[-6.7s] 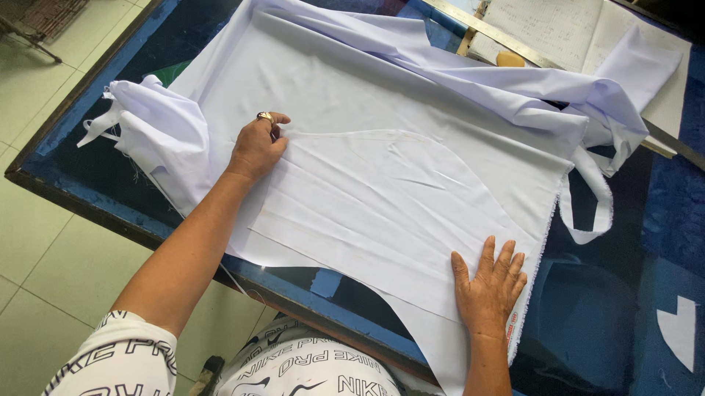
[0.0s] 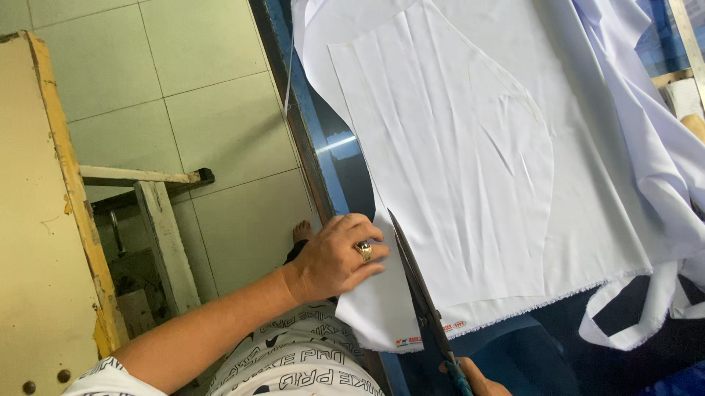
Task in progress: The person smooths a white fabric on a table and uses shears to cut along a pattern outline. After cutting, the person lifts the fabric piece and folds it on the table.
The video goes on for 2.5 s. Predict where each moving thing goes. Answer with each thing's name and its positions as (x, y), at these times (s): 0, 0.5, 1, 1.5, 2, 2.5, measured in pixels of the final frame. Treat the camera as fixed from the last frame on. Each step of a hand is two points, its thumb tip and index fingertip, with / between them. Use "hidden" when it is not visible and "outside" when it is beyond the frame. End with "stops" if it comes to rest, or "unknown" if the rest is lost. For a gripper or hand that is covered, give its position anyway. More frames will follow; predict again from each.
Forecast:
large shears with teal handles: hidden hidden hidden (415, 266) (407, 242) (398, 223)
large white fabric sheet: (556, 110) (554, 102) (553, 93) (550, 87) (548, 81) (541, 72)
left hand: (383, 277)/(384, 263) (380, 265)/(373, 263) (381, 268)/(374, 265) (377, 271)/(373, 266) (376, 269)/(371, 264) (374, 265)/(366, 261)

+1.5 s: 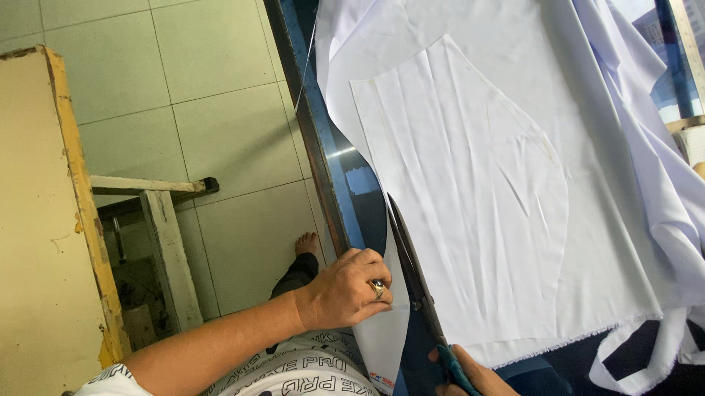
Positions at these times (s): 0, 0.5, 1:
large shears with teal handles: (425, 301) (419, 279) (411, 260)
large white fabric sheet: (573, 144) (571, 137) (564, 128)
right hand: (438, 393)/(431, 365) (431, 364)/(422, 345) (424, 339)/(414, 324)

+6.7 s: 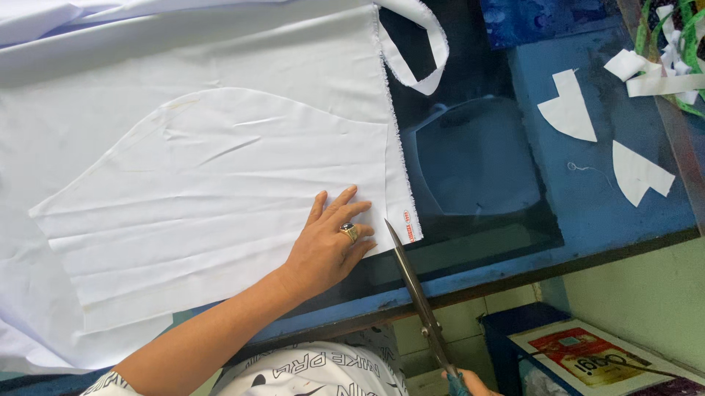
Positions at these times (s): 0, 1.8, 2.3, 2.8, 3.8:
large shears with teal handles: (430, 324) (407, 308) (400, 290) (397, 279) (388, 248)
left hand: (371, 247)/(369, 241) (369, 193)/(379, 185) (368, 192)/(380, 184) (366, 194)/(381, 183) (358, 193)/(379, 173)
right hand: (440, 373)/(437, 377) (394, 358)/(404, 370) (392, 369)/(398, 345) (389, 355)/(393, 334) (377, 328)/(377, 309)

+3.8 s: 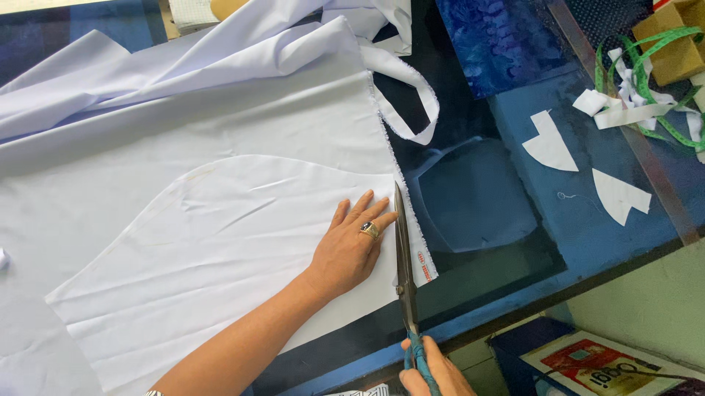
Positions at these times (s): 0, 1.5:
large shears with teal handles: (407, 288) (478, 236)
right hand: (409, 372)/(405, 352) (534, 298)/(506, 285)

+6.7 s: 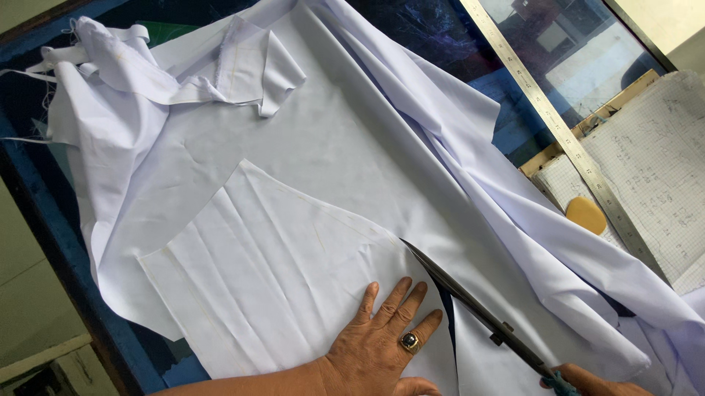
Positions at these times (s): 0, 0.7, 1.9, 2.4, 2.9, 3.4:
large shears with teal handles: hidden (507, 302) (443, 253) (451, 252) (421, 247) (394, 236)
left hand: outside/(439, 316) (394, 315)/(379, 247) (392, 317)/(377, 248) (391, 316)/(378, 247) (292, 240)/(260, 184) (292, 237)/(254, 179)

